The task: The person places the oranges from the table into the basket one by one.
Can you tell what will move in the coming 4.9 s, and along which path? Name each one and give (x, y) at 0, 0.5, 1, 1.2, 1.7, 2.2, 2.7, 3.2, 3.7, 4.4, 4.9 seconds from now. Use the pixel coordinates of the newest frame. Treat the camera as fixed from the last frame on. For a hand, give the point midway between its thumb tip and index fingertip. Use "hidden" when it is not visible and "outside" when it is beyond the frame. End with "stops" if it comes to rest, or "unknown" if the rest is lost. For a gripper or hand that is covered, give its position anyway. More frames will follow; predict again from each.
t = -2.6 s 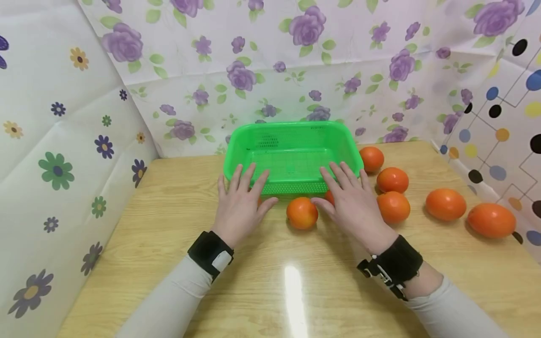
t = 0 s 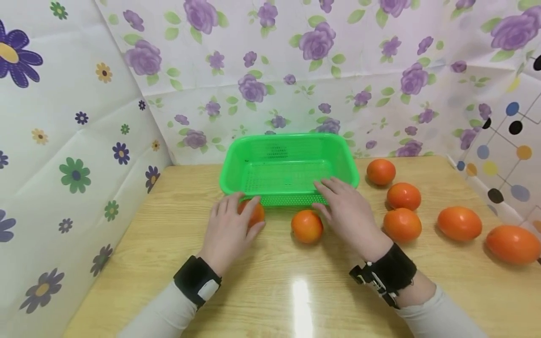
orange: (251, 214) (251, 214) (252, 215) (251, 215) (253, 215) (253, 216) (252, 216) (253, 218) (248, 209) (243, 179) (243, 170)
left hand: (259, 209) (258, 213) (256, 215) (257, 217) (259, 217) (258, 216) (257, 216) (259, 217) (255, 210) (251, 181) (251, 169)
right hand: (310, 193) (317, 194) stops

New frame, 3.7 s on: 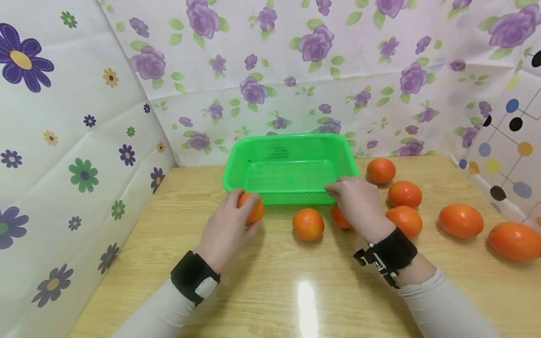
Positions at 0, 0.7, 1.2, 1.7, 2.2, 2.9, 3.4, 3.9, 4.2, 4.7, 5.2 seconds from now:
orange: (249, 207) (244, 178) (244, 169) (245, 169) (247, 174) (251, 180) (251, 183) (248, 188) stops
left hand: (256, 208) (252, 180) (252, 168) (253, 167) (254, 171) (258, 177) (258, 180) (259, 180) (259, 178) (262, 167) (270, 177)

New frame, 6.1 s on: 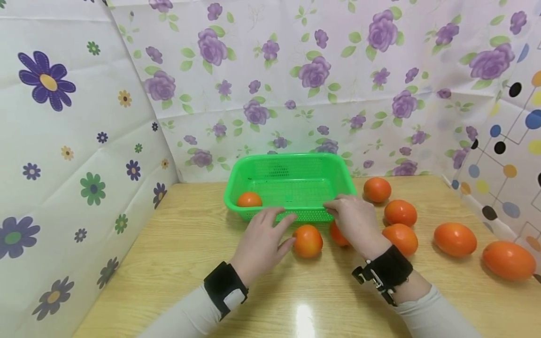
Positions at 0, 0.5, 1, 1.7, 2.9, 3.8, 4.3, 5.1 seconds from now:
orange: (307, 241) (307, 241) (307, 241) (307, 241) (307, 242) (307, 237) (293, 208) (275, 191)
left hand: (291, 226) (299, 234) (304, 236) (308, 238) (312, 241) (311, 237) (297, 209) (279, 189)

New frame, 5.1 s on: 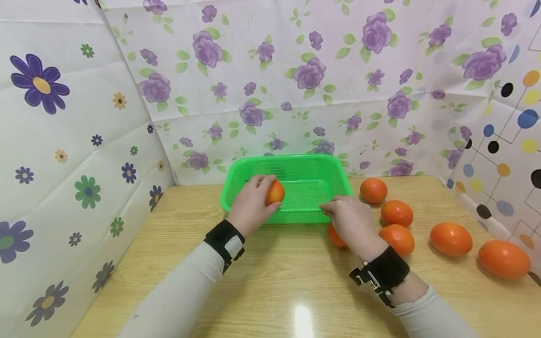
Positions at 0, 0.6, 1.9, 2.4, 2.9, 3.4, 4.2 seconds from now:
orange: (271, 192) (267, 194) (292, 203) hidden hidden hidden hidden
left hand: (276, 190) (271, 189) (278, 193) (316, 199) (291, 201) (283, 202) (283, 197)

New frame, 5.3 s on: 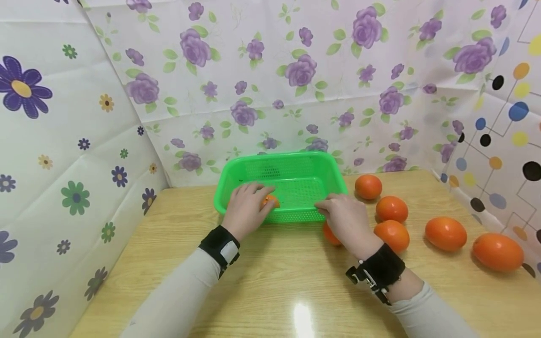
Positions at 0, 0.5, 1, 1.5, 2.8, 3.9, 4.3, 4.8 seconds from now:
left hand: (272, 195) (262, 203) (254, 207) (249, 211) (245, 213) stops
right hand: (312, 207) (312, 207) (312, 206) (312, 206) (319, 212) (322, 230) stops

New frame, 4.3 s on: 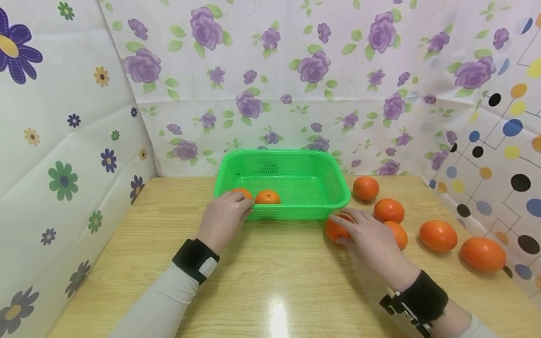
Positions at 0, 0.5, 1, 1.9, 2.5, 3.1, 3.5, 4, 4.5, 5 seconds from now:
orange: (340, 228) (340, 228) (340, 227) (340, 227) (339, 228) (336, 230) (329, 225) (326, 210) (321, 194) (311, 184)
right hand: (329, 228) (329, 229) (329, 228) (328, 227) (327, 229) (328, 234) (322, 229) (319, 214) (314, 196) (302, 185)

